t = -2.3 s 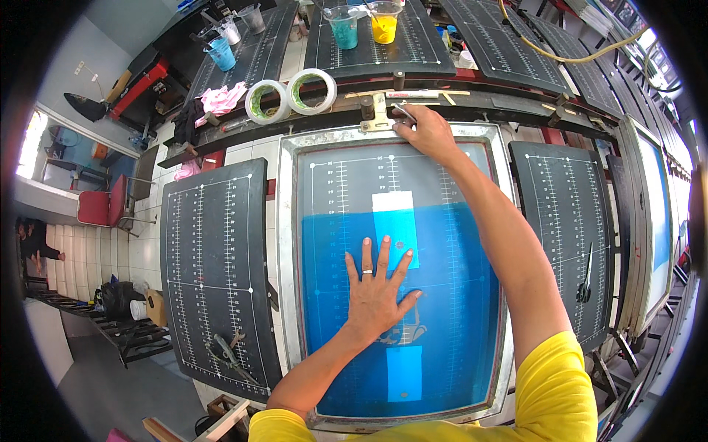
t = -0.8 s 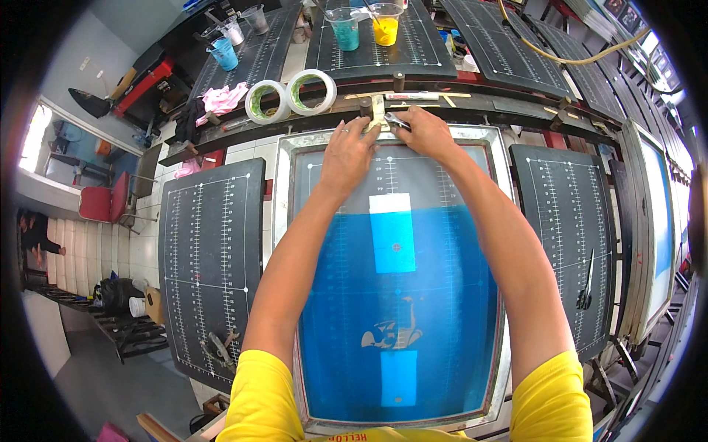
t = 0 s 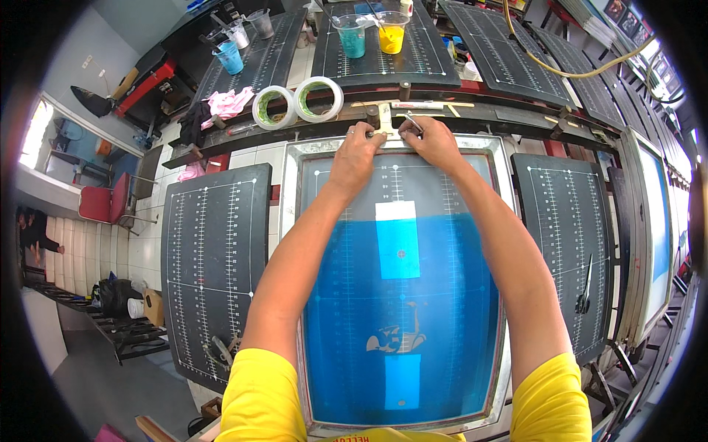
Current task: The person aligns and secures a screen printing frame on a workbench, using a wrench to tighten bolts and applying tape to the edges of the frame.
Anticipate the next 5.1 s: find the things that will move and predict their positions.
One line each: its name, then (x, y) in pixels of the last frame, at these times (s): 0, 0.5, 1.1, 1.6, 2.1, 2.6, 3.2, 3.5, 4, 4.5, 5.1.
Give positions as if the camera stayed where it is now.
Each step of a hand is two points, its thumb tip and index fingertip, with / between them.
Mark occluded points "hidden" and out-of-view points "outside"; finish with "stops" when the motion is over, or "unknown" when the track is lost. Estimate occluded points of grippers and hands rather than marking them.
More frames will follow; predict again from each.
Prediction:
small silver wrench: (415, 125) (409, 130) (408, 130) (407, 129) (408, 130) (406, 131) (404, 128) (406, 128) (405, 128) (430, 130) (417, 135)
right hand: (404, 136)/(404, 130) (402, 135)/(410, 130) (402, 134)/(409, 127) (402, 134)/(410, 127) (401, 135)/(411, 128) (403, 136)/(410, 130) (399, 134)/(411, 129) (400, 134)/(410, 128) (401, 135)/(410, 129) (431, 131)/(433, 131) (424, 138)/(422, 136)

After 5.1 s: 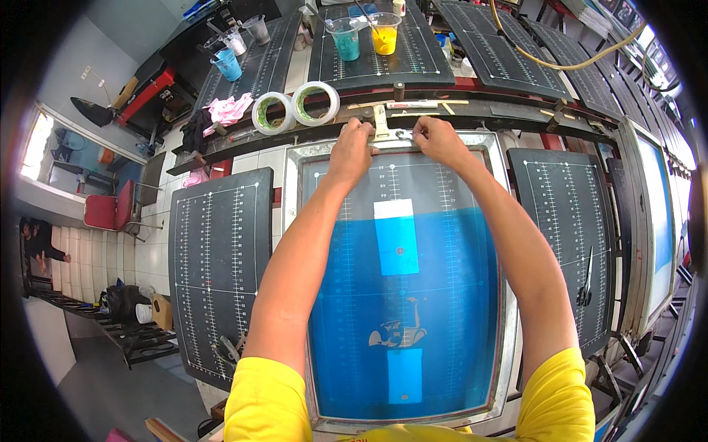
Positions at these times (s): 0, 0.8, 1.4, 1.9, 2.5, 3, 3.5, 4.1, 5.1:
small silver wrench: (412, 135) (399, 152) (413, 139) (395, 151) (410, 142) (401, 146) (391, 146) (368, 120) (367, 119)
left hand: (373, 151)/(371, 134) (373, 151)/(369, 133) (375, 150)/(371, 133) (374, 150)/(370, 132) (374, 151)/(369, 133) (376, 151)/(371, 132) (374, 152)/(365, 123) stops
right hand: (418, 137)/(416, 135) (399, 161)/(402, 155) (423, 142)/(417, 141) (394, 156)/(397, 149) (421, 145)/(415, 147) (396, 154)/(400, 150) (394, 149)/(394, 153) (370, 138)/(374, 131) (363, 133)/(377, 135)

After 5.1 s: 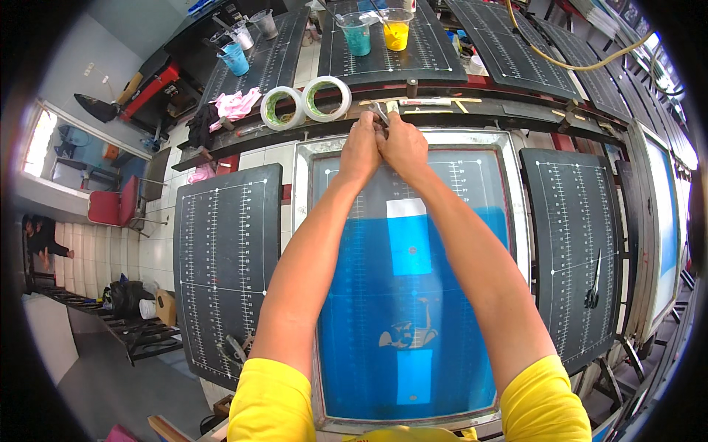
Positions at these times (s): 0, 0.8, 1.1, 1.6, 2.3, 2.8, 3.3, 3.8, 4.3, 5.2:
small silver wrench: (382, 115) (398, 138) (398, 130) (390, 147) (427, 137) (407, 145) (399, 138) (398, 129) (392, 147) (416, 141)
left hand: (380, 135)/(376, 120) (388, 147)/(378, 121) stops
right hand: (377, 129)/(391, 131) (405, 143)/(405, 143) (404, 135)/(405, 136) (395, 159)/(396, 157) (440, 137)/(439, 143) (406, 152)/(409, 155) (411, 142)/(410, 148) (411, 126)/(412, 127) (403, 154)/(404, 156) (424, 149)/(427, 150)

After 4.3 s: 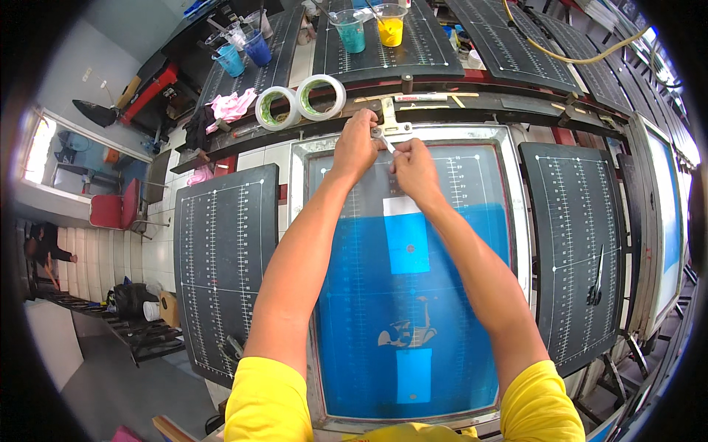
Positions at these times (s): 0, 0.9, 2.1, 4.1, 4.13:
small silver wrench: (387, 144) (412, 138) (389, 131) (398, 137) (398, 135)
right hand: (398, 151)/(400, 153) (420, 145)/(422, 146) (398, 132)/(400, 138) (406, 137)/(403, 146) (405, 136)/(402, 145)

